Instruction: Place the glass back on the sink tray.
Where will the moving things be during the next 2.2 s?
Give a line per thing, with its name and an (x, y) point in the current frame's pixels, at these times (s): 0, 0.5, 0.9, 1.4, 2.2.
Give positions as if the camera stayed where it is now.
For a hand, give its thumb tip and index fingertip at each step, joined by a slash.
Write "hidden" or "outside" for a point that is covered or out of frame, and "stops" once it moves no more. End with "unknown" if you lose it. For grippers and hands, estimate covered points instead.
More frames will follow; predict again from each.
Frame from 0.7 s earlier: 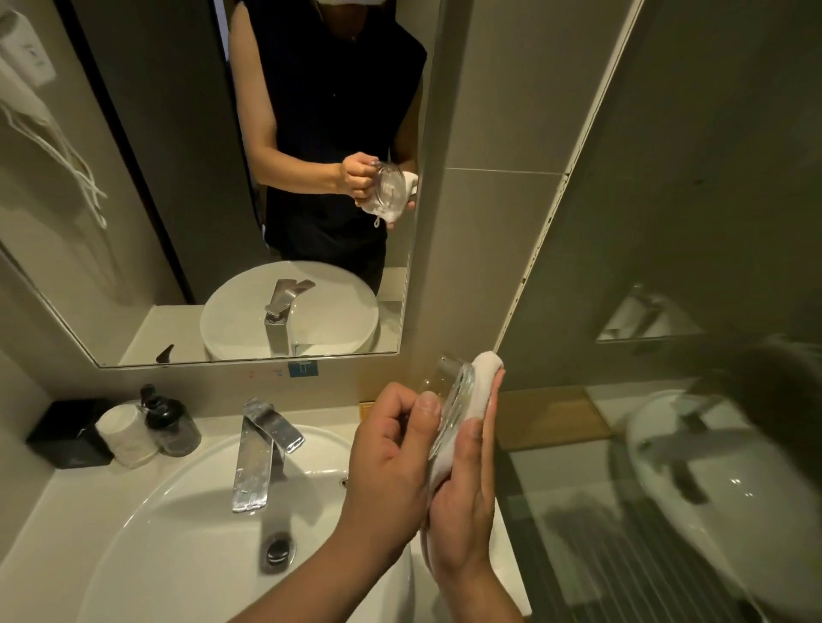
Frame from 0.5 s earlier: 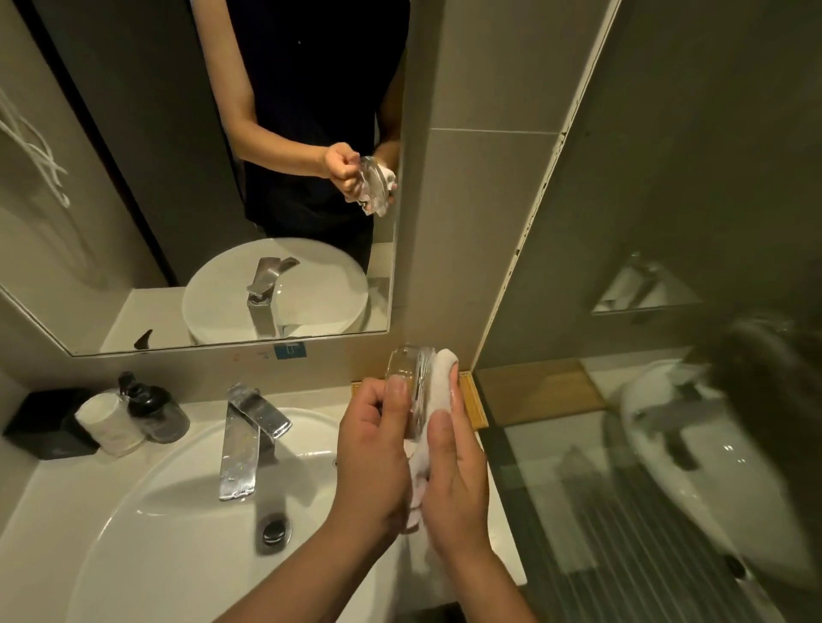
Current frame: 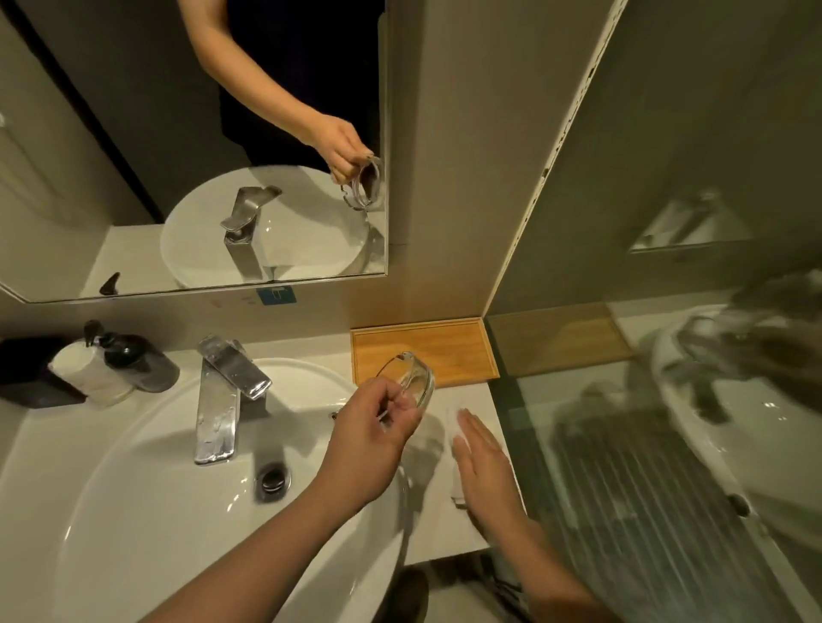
clear glass dish: (406, 384) (412, 373) (429, 335) (424, 348) (422, 352)
left hand: (414, 411)/(409, 414) (416, 421)/(419, 424) (416, 331)/(414, 320) (401, 340)/(409, 339) (400, 344)/(394, 341)
right hand: (456, 439)/(457, 412) (442, 374)/(434, 395) (453, 341)/(449, 344) (445, 340)/(437, 344) (447, 345)/(442, 344)

